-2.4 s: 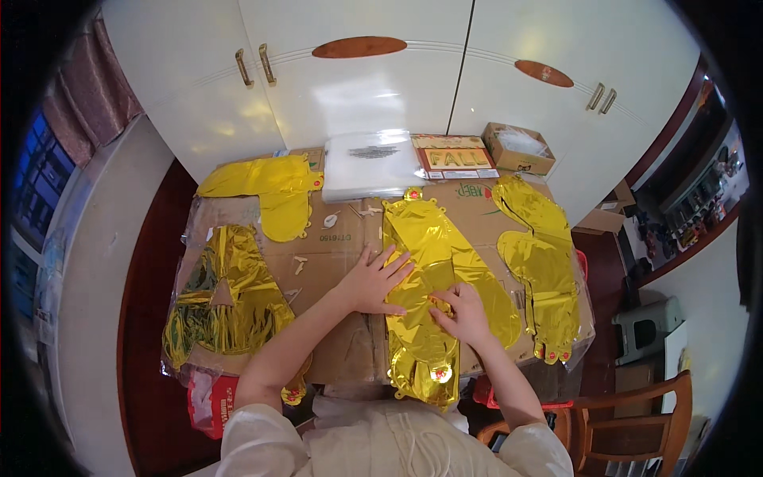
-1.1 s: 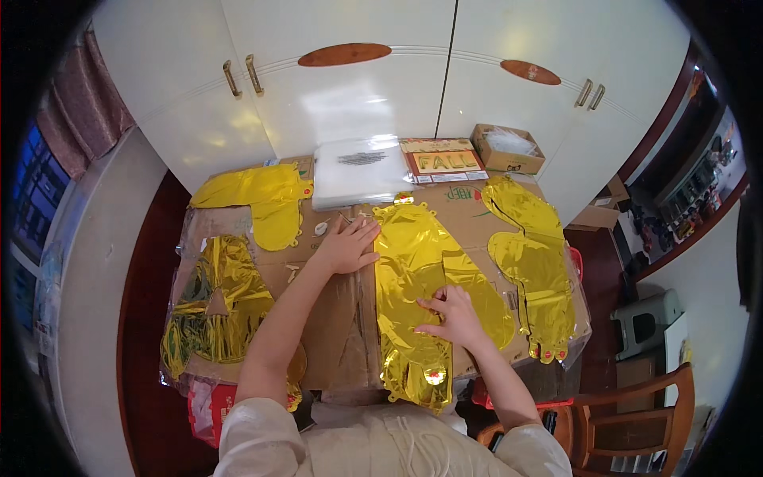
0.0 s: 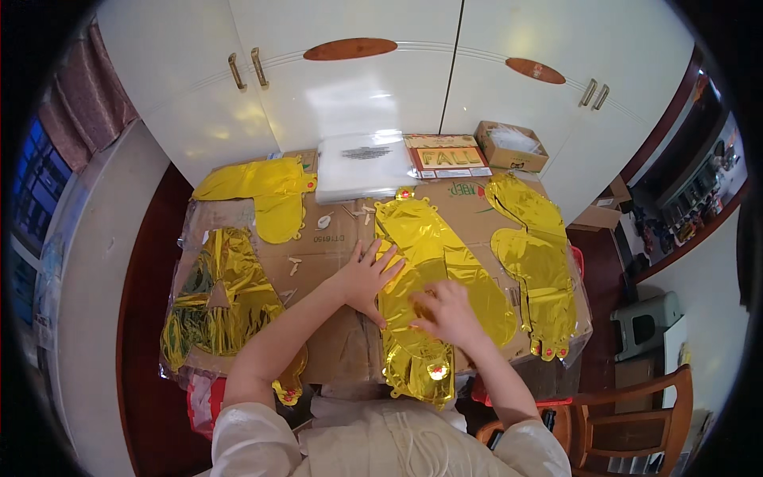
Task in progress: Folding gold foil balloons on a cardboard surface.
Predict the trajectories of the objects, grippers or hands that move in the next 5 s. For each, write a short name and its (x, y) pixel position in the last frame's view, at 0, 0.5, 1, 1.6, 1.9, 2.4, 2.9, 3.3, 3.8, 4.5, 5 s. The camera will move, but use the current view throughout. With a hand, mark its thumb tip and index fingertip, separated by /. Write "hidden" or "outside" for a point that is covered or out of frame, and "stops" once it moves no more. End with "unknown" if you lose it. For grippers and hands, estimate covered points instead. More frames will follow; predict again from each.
left hand: (382, 328)/(400, 260) (381, 311)/(397, 256) (378, 251)/(386, 228) (385, 245)/(384, 214) (388, 301)/(380, 257) (391, 307)/(386, 264) (392, 308)/(391, 265) (395, 309)/(400, 268) (393, 310)/(406, 275) (391, 309)/(404, 273) (384, 308)/(409, 283)
right hand: (414, 324)/(415, 298) (398, 336)/(387, 323) (402, 341)/(381, 332) (400, 340)/(381, 332) (421, 301)/(413, 283) (436, 269)/(434, 251) (435, 264)/(430, 245) (468, 280)/(483, 256) (492, 308)/(504, 297) (402, 325)/(405, 313) (423, 304)/(423, 284)

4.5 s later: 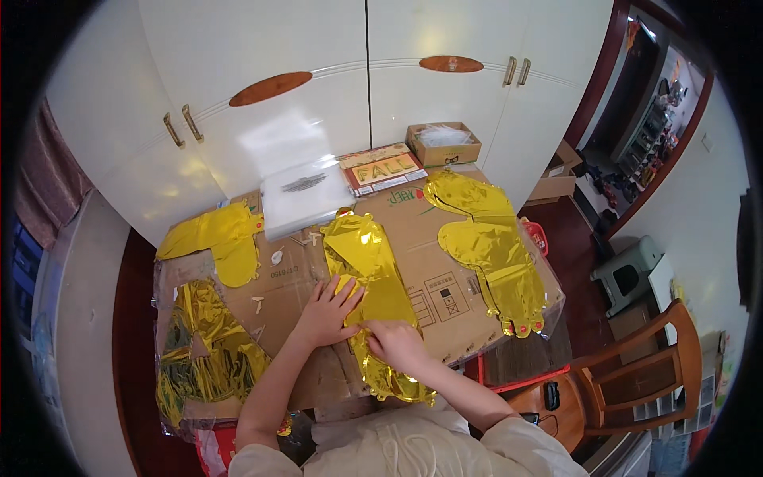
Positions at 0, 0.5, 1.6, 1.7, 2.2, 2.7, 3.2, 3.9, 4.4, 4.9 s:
right hand: (369, 338)/(369, 326) (384, 314)/(380, 295) (393, 286)/(389, 264) (393, 286)/(389, 263) (391, 261)/(386, 242) (383, 254)/(379, 235) (383, 255)/(377, 233) (415, 317)/(411, 297) (423, 356)/(420, 342) (425, 333)/(415, 325)

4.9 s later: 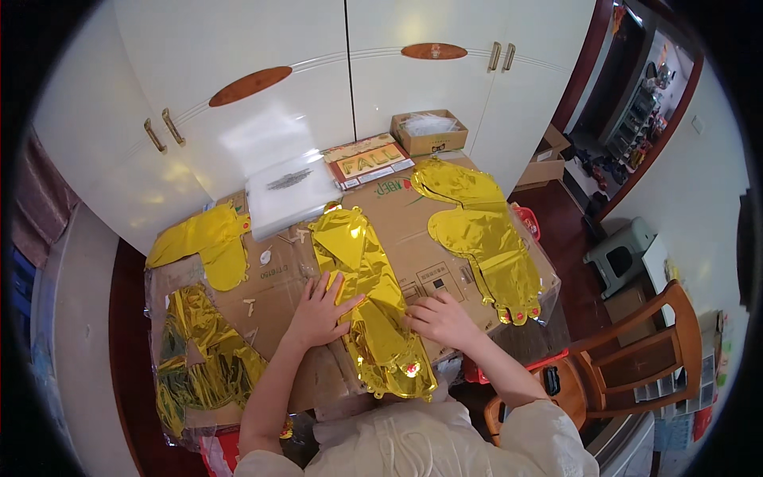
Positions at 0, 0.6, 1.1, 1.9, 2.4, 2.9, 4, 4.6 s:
left hand: (347, 322)/(362, 295) (350, 322)/(362, 298) (350, 322)/(363, 298) (359, 321)/(345, 321) (356, 317)/(346, 315) (356, 318)/(348, 314) (378, 267)/(377, 253) (385, 268)/(381, 246)
right hand: (420, 326)/(409, 318) (422, 325)/(417, 319) (396, 300)/(383, 284) (395, 303)/(385, 284) (399, 303)/(392, 286) (417, 319)/(411, 311) stops

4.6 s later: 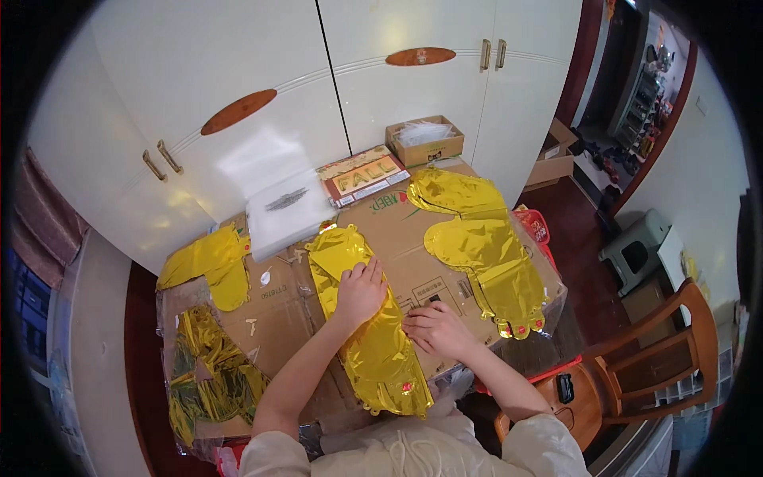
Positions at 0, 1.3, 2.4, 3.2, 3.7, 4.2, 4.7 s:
left hand: (384, 284)/(379, 262) (381, 302)/(380, 287) (401, 321)/(397, 296) (388, 291)/(379, 267) (385, 277)/(371, 255) (373, 263)/(363, 243) (373, 262)/(362, 240)

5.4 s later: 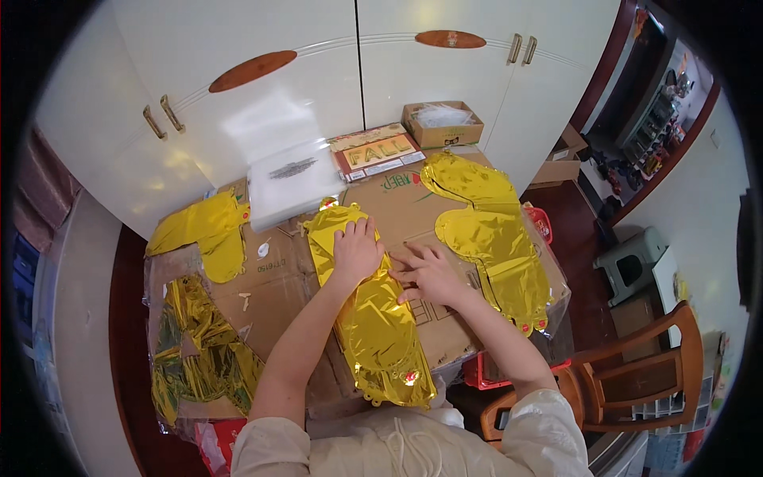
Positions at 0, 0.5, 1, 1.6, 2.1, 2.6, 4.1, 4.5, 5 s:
stack of gold foil balloons: (368, 303) (370, 302) (368, 300) (371, 333) (373, 342) (366, 334) (357, 311) stops
left hand: (379, 243)/(369, 218) (379, 237)/(369, 214) (360, 257)/(361, 231) (345, 398)/(358, 366) (352, 388)/(363, 373) (351, 386)/(364, 379) (351, 353)/(356, 345) stops
right hand: (401, 302)/(393, 274) (412, 329)/(398, 289) (412, 319)/(398, 293) (430, 375)/(403, 350) (423, 366)/(406, 359) (419, 364)/(406, 361) (391, 312)/(396, 291) (385, 324)/(377, 319) (381, 320)/(374, 315)

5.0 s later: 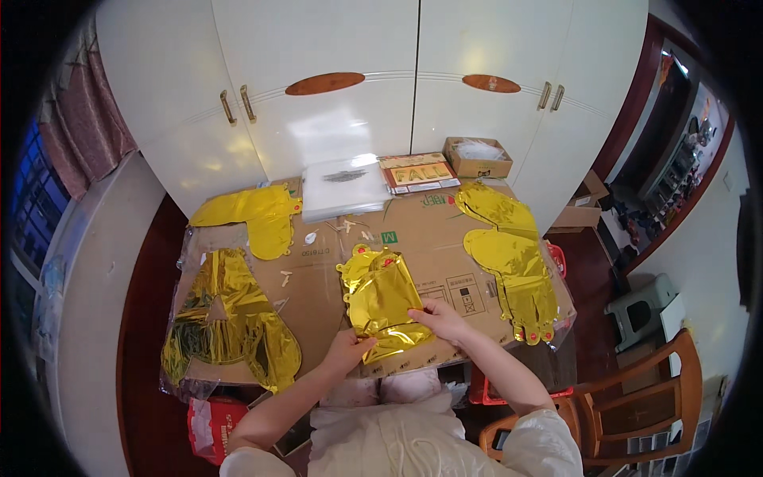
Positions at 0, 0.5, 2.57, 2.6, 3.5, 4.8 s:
left hand: (375, 340)/(379, 337) (374, 336)/(379, 331) (364, 352)/(357, 340) (365, 352)/(357, 341) (368, 351)/(359, 349) (371, 357)/(363, 339)
right hand: (408, 313)/(401, 310) (419, 313)/(425, 287) (428, 335)/(435, 321) (429, 335)/(435, 321) (430, 336)/(436, 324) (409, 364)/(412, 340)

